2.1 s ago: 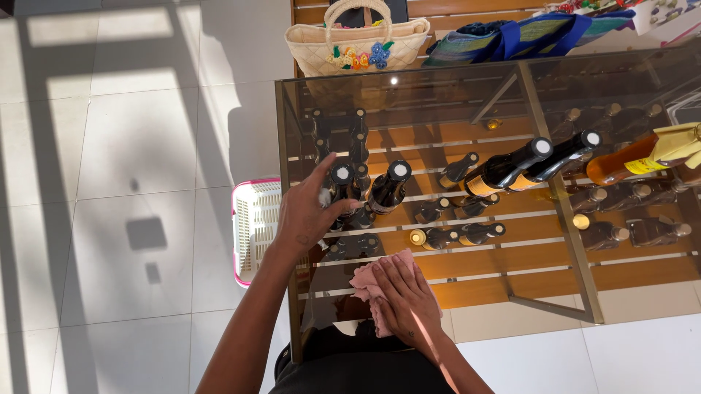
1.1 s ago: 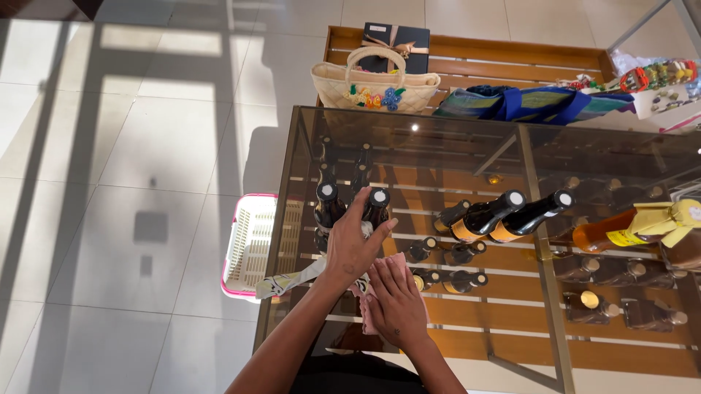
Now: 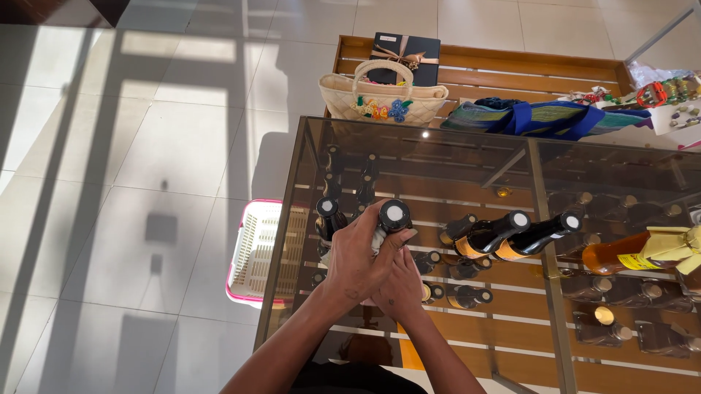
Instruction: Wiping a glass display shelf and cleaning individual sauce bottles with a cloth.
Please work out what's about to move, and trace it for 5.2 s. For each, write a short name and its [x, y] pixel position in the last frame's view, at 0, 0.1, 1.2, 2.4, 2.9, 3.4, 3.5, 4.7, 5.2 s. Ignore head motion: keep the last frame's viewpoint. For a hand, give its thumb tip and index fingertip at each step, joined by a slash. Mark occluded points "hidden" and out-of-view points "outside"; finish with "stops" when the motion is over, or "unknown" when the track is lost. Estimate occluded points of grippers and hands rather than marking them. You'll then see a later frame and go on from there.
pink cloth: hidden hidden [392, 266] [387, 317] [386, 318] [411, 287] [413, 284] [412, 204] [407, 184]
white and yellow patterned rag: [377, 240] [376, 240] [360, 247] [358, 254] [357, 254] [346, 259] [338, 275] hidden [266, 219]
dark sauce bottle with white cap: [389, 224] [388, 225] [373, 231] [376, 220] [373, 219] [374, 232] stops
left hand: [407, 231]/[393, 205] [407, 234]/[393, 205] [389, 238]/[374, 214] [392, 221]/[375, 203] [388, 220]/[369, 200] [374, 254]/[350, 217] [363, 264]/[349, 235] unknown
right hand: [366, 279]/[370, 250] [363, 277]/[367, 246] [375, 271]/[381, 244] [374, 322]/[382, 288] [373, 323]/[381, 288] [403, 287]/[412, 263] [404, 282]/[413, 259] [396, 199]/[414, 176] [393, 178]/[398, 164]

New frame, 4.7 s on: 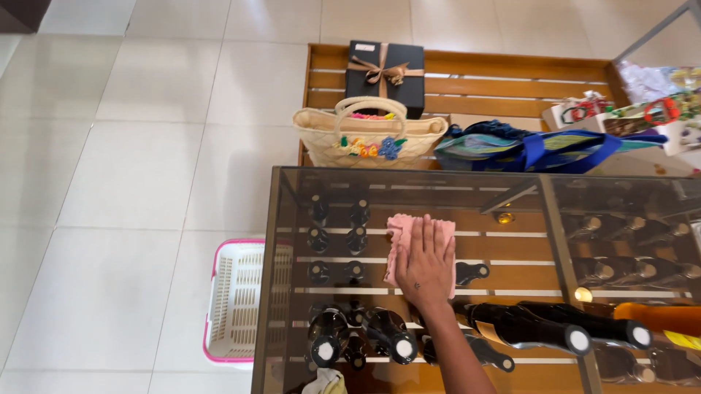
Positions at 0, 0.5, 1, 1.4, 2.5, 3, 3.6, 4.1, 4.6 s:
pink cloth: [419, 250] [413, 229] [394, 209] [377, 201] [431, 266] [458, 384] outside stops
white and yellow patterned rag: hidden [254, 290] [296, 207] [301, 207] [279, 257] outside outside outside outside
dark sauce bottle with white cap: [328, 334] [328, 334] [328, 334] [328, 334] [328, 334] [328, 334] [328, 334] [328, 334] [346, 329]
right hand: [403, 247]/[421, 219] [398, 225]/[403, 209] [381, 212]/[387, 182] [364, 209]/[361, 181] [419, 293]/[423, 261] outside/[439, 377] outside outside outside

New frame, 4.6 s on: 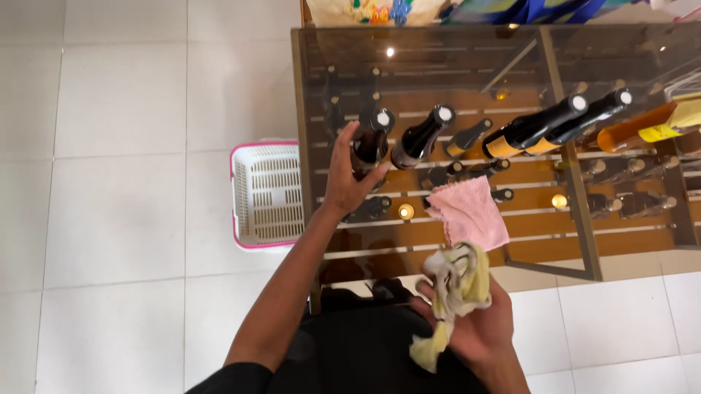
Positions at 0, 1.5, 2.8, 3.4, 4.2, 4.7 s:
white and yellow patterned rag: [456, 285] [359, 206] [352, 202] [380, 199] [382, 203] [386, 236]
dark sauce bottle with white cap: [370, 147] [345, 164] [337, 195] [355, 184] [351, 186] [345, 184]
left hand: [386, 169]/[356, 126] [323, 169]/[345, 163] [315, 191]/[349, 178] [342, 176]/[355, 160] [340, 177]/[354, 159] [325, 175]/[350, 172]
right hand: [464, 268]/[432, 256] [377, 222]/[356, 206] [365, 223]/[343, 204] [368, 219]/[371, 198] [374, 208]/[376, 194] [386, 248]/[379, 231]

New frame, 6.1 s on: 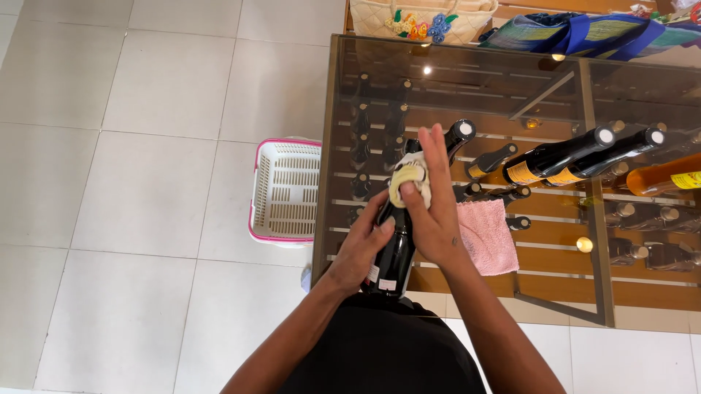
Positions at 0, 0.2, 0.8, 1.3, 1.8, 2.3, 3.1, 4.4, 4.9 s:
white and yellow patterned rag: [410, 182] [406, 171] [376, 264] [407, 197] [390, 204] [368, 278] [429, 177] [401, 168] [376, 240]
dark sauce bottle with white cap: [396, 228] [394, 224] [371, 202] [397, 224] [376, 210] [378, 198] [395, 242] [382, 226] [366, 217]
left hand: [388, 217]/[397, 189] [394, 226]/[397, 189] [343, 196]/[370, 180] [382, 222]/[396, 191] [367, 210]/[370, 190] [344, 198]/[374, 181] [381, 268]/[398, 207] [372, 225]/[378, 215] [359, 226]/[358, 208]
right hand: [406, 184]/[423, 133] [406, 175]/[413, 127] [377, 270]/[363, 234] [404, 202]/[419, 143] [387, 217]/[396, 159] [363, 287]/[355, 246] [429, 155]/[430, 118] [393, 167]/[392, 135] [372, 248]/[377, 200]

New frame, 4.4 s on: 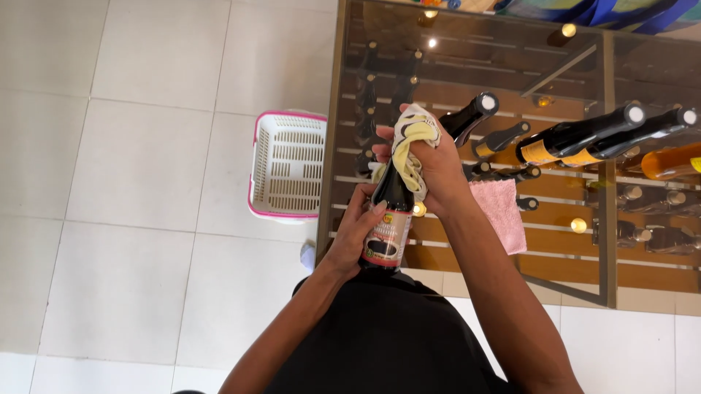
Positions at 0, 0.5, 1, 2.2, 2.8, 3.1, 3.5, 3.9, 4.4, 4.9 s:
pink cloth: [495, 217] [495, 217] [495, 217] [495, 217] [495, 217] [495, 217] [495, 217] [495, 217] [495, 217] [534, 230]
white and yellow patterned rag: [412, 148] [383, 222] [387, 234] [394, 206] [392, 207] [392, 206] [393, 205] [399, 211] [408, 236] [431, 266]
dark sauce bottle with white cap: [391, 208] [373, 198] [387, 187] [393, 141] [397, 140] [400, 137] [405, 140] [403, 141] [417, 147] [417, 147]
dark sauce bottle with white cap: [462, 120] [462, 120] [462, 120] [462, 120] [462, 120] [462, 120] [462, 120] [462, 120] [462, 120] [494, 146]
left hand: [380, 207]/[386, 196] [366, 208]/[365, 189] [395, 217]/[389, 181] [409, 155]/[395, 121] [412, 155]/[397, 120] [414, 153]/[401, 118] [419, 158]/[405, 121] [418, 160]/[402, 123] [414, 162]/[395, 112] [469, 162]/[493, 97]
right hand: [404, 146]/[403, 112] [379, 230]/[384, 181] [370, 238]/[397, 183] [379, 220]/[388, 199] [378, 222]/[384, 200] [378, 222]/[385, 199] [379, 221]/[384, 197] [390, 232]/[408, 185] [414, 253]/[416, 228] [447, 271]/[442, 231]

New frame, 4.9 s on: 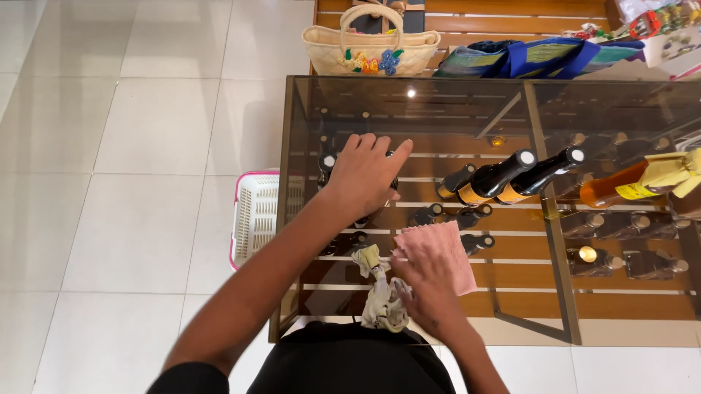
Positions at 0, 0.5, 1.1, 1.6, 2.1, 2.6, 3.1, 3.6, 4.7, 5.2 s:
pink cloth: [437, 256] [439, 252] [423, 236] [408, 192] [403, 177] [402, 200] [403, 180] [407, 185] [413, 156] [396, 191]
dark sauce bottle with white cap: [386, 184] [390, 188] [403, 170] [403, 149] [397, 148] [391, 145] [389, 154] [386, 146] [383, 140] [386, 152]
left hand: [397, 195]/[405, 136] [387, 182]/[394, 169] [400, 178]/[404, 155] [399, 157]/[398, 138] [390, 154]/[396, 141] [388, 156]/[390, 132] [382, 157]/[390, 140] [381, 149]/[384, 133] [378, 155]/[381, 128] [380, 156]/[382, 137]
right hand: [402, 300]/[392, 261] [414, 265]/[417, 233] [402, 255]/[403, 224] [385, 216]/[386, 186] [374, 198]/[377, 181] [385, 225]/[388, 193] [377, 191]/[384, 164] [392, 204]/[394, 177] [396, 170]/[399, 146] [393, 202]/[386, 190]

